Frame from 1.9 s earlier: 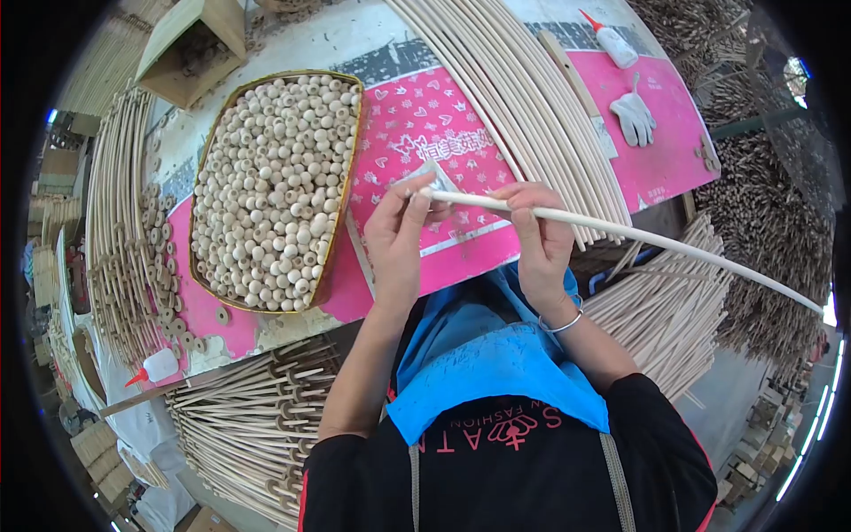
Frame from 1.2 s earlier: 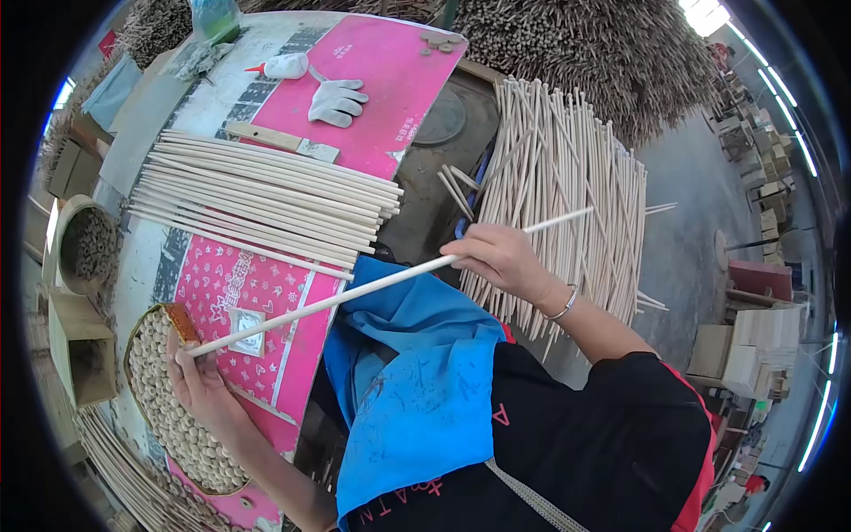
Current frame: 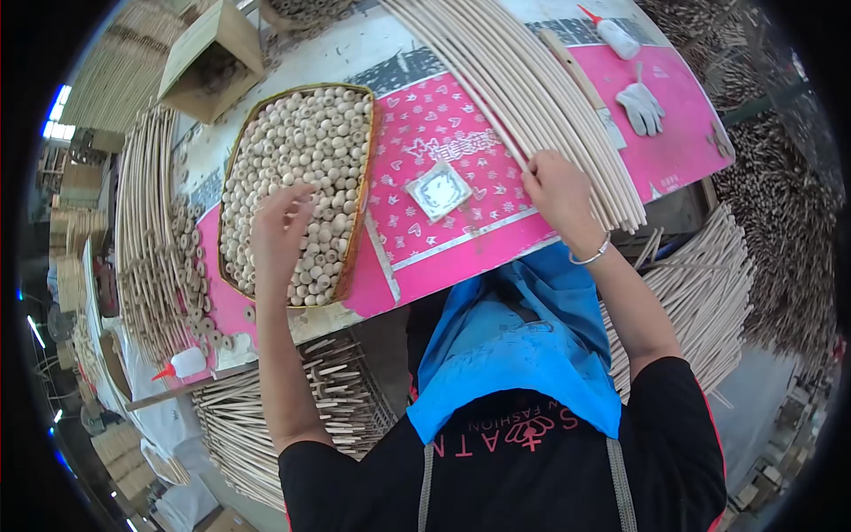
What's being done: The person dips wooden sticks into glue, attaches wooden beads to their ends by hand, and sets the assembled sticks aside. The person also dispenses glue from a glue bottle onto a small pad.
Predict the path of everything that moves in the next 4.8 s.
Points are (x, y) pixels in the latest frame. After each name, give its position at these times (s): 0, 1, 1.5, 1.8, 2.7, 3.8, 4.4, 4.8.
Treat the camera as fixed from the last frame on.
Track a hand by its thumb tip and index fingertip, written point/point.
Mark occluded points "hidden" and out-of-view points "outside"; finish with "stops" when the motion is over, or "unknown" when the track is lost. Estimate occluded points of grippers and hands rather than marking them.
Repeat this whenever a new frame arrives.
long wooden stick: (476, 101) (523, 75) (582, 89) (592, 106) (615, 210) (734, 293) hidden hidden
long wooden stick: hidden hidden hidden hidden hidden hidden (494, 106) (526, 63)
round wooden bead: hidden (401, 209) (425, 183) (429, 187) (419, 191) (773, 196) hidden hidden
left hand: (311, 206)/(310, 188) (395, 209)/(399, 199) (417, 182)/(425, 174) (421, 186)/(430, 179) (433, 184)/(428, 162) (527, 153)/(529, 131) (285, 206)/(282, 188) (346, 207)/(343, 200)
right hand: (524, 174)/(537, 170) (441, 157)/(443, 155) (484, 126)/(477, 125) (479, 145)/(472, 145) (499, 231)/(489, 221) (707, 335)/(708, 332) (540, 175)/(551, 173) (522, 128)/(515, 130)

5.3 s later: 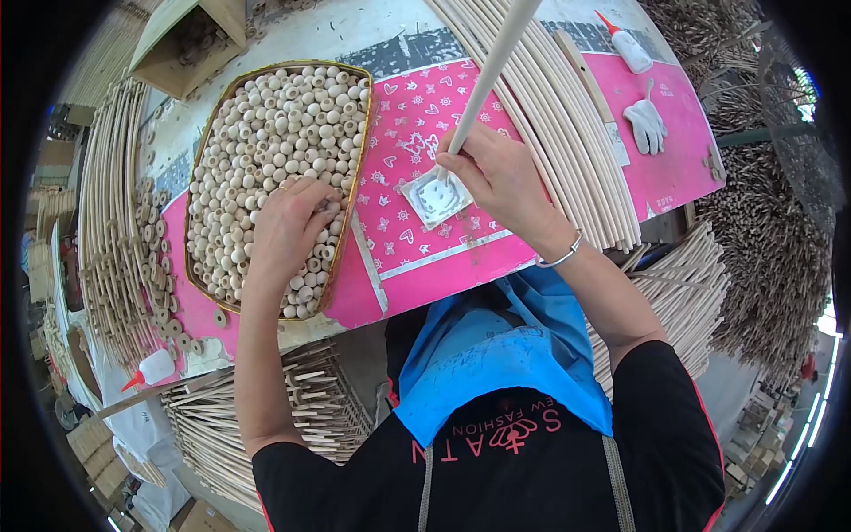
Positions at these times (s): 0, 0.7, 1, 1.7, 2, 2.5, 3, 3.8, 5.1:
long wooden stick: (495, 64) (614, 101) (630, 121) (639, 196) (632, 212) (609, 255) (568, 285) (710, 300) hidden
round wooden bead: hidden (412, 194) (430, 189) (432, 191) (429, 198) (407, 180) (366, 161) (747, 226) hidden
left hand: (330, 217)/(333, 203) (408, 196)/(412, 183) (423, 192)/(429, 179) (420, 193)/(435, 176) (417, 199)/(430, 185) (415, 179)/(417, 160) (375, 165)/(376, 142) (493, 201)/(494, 167) (386, 217)/(392, 196)
right hand: (441, 159)/(453, 155) (520, 134)/(510, 133) (533, 147)/(519, 141) (519, 189)/(512, 184) (514, 208)/(509, 201) (538, 276)/(524, 262) (608, 328)/(612, 313) (697, 319)/(706, 315) (495, 142)/(494, 143)

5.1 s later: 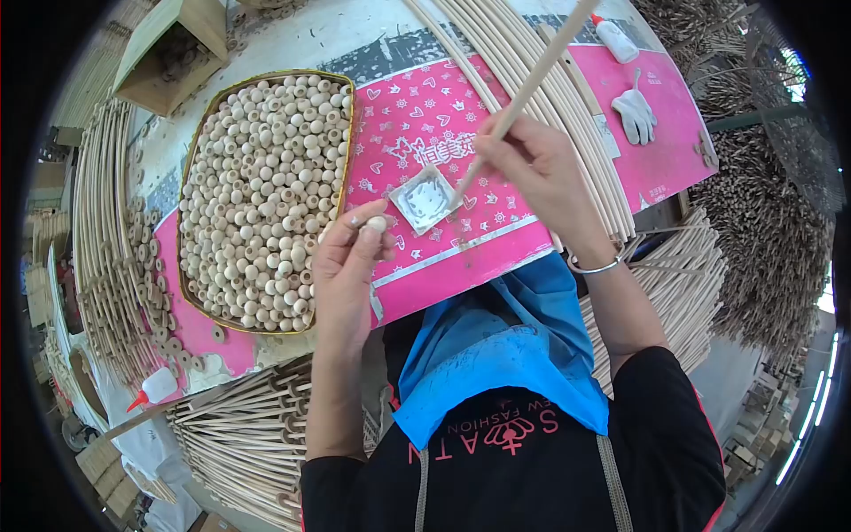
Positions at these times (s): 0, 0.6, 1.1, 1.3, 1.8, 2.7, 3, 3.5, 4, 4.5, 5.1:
long wooden stick: (535, 80) (547, 85) (616, 136) (622, 145) (624, 171) (605, 296) (563, 304) hidden hidden hidden hidden
long wooden stick: (476, 80) (476, 80) (476, 80) (476, 80) (476, 80) (476, 80) (476, 80) (476, 80) (518, 105) (580, 78) (518, 80)
round wooden bead: (376, 225) (395, 220) (418, 207) (422, 209) (417, 213) (393, 189) (452, 145) hidden hidden hidden hidden
round wooden bead: hidden hidden hidden hidden hidden hidden hidden hidden hidden (312, 178) (403, 213)
left hand: (374, 227)/(379, 205) (390, 224)/(394, 208) (409, 209)/(418, 193) (411, 213)/(421, 194) (407, 214)/(417, 194) (381, 179)/(396, 157) (530, 155)/(543, 127) (420, 214)/(422, 182) (290, 195)/(289, 169) (312, 187)/(310, 176) (399, 215)/(402, 204)
right hand: (479, 144)/(478, 145) (451, 168)/(456, 162) (532, 156)/(513, 152) (531, 164)/(514, 159) (538, 186)/(521, 180) (629, 319)/(632, 308) (605, 353)/(596, 349) (664, 256)/(671, 241) (544, 167)/(548, 155) (508, 147)/(513, 142) (438, 175)/(443, 169)

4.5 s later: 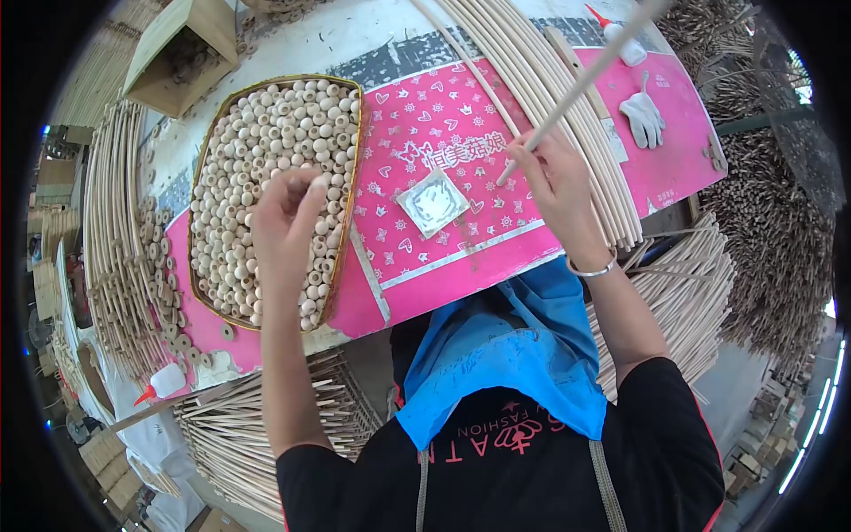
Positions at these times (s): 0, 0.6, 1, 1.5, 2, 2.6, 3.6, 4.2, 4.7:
long wooden stick: (581, 84) (534, 87) (587, 91) (616, 128) (634, 180) (617, 296) (701, 317) hidden hidden
round wooden bead: (320, 182) (410, 217) (400, 211) (428, 202) (429, 209) (428, 288) (760, 258) hidden hidden
left hand: (320, 190)/(318, 180) (406, 219)/(409, 208) (395, 211)/(400, 202) (414, 205)/(425, 188) (421, 211)/(432, 200) (439, 285)/(437, 260) (579, 288)/(580, 246) (462, 364)/(472, 360) (473, 339)/(485, 335)
right hand: (514, 152)/(519, 147) (443, 180)/(449, 174) (482, 151)/(480, 147) (528, 152)/(514, 149) (517, 197)/(509, 193) (535, 335)/(512, 327) (673, 347)/(683, 344) (489, 365)/(475, 350) (499, 352)/(488, 347)

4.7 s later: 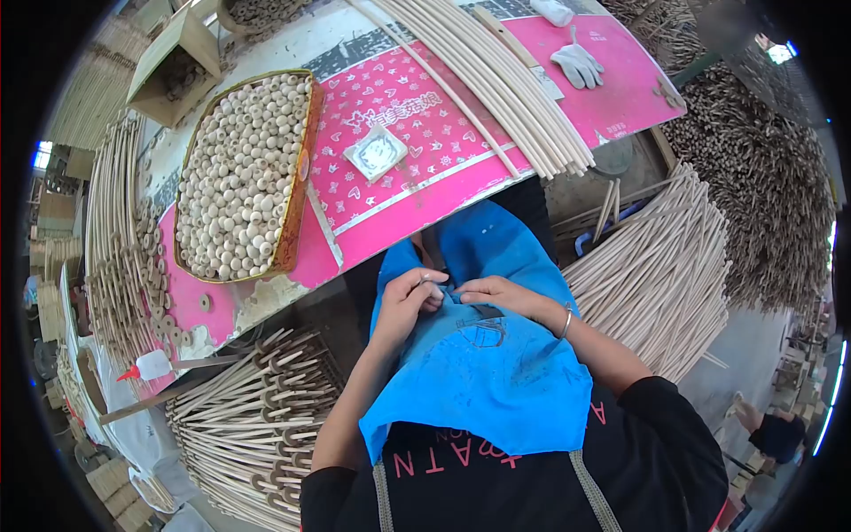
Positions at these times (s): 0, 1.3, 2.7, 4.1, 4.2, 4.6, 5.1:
long wooden stick: (445, 85) (436, 78) (484, 17) (605, 104) (631, 127) (638, 213) (558, 242)
round wooden bead: hidden hidden (341, 166) (373, 145) (391, 136) (476, 101) (451, 43)
left hand: (430, 283)/(443, 279) (258, 191)/(257, 177) (339, 165)/(344, 156) (364, 149)/(374, 137) (369, 145)/(382, 134) (487, 100)/(484, 81) (449, 22)/(470, 35)
right hand: (462, 299)/(454, 300) (488, 139)/(493, 126) (387, 92)/(390, 96) (438, 118)/(431, 123) (463, 128)/(451, 127) (556, 139)/(534, 128) (611, 298)/(612, 285)

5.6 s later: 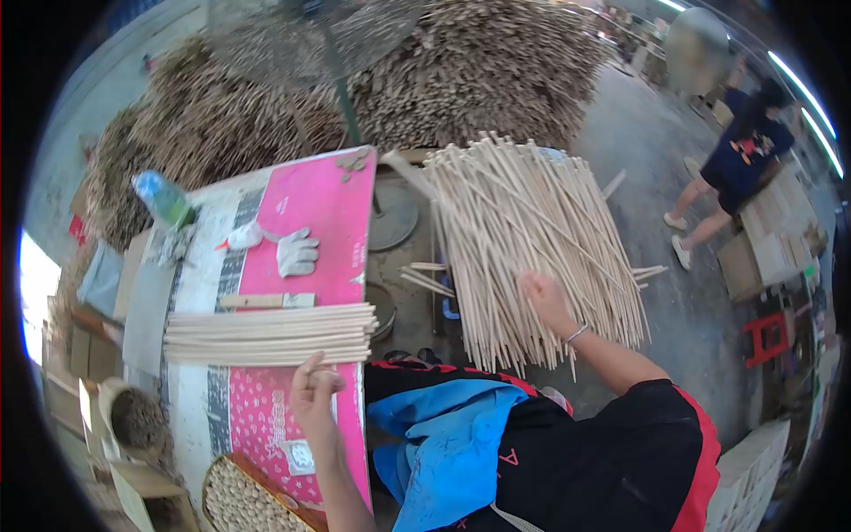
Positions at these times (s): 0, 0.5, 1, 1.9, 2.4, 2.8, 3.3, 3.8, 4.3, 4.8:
woven basket of wooden beads: (253, 500) (253, 500) (253, 500) (216, 499) (237, 491) stops
small square glue dish: (300, 456) (300, 456) (300, 463) (258, 266) (247, 279) (247, 279) (247, 279) (247, 279) (247, 279) hidden
flat wooden ring: outside outside outside outside outside (264, 418) (290, 407) (290, 407) hidden hidden
left hand: (325, 371)/(324, 359) (271, 448)/(283, 444) outside outside outside (284, 410)/(266, 410) outside outside outside outside
right hand: (524, 281)/(521, 278) (330, 376)/(322, 375) (307, 472)/(266, 467) (253, 284)/(252, 256) (258, 342)/(245, 329) (358, 436)/(347, 430) (576, 306)/(576, 302) (338, 484)/(345, 483) outside outside

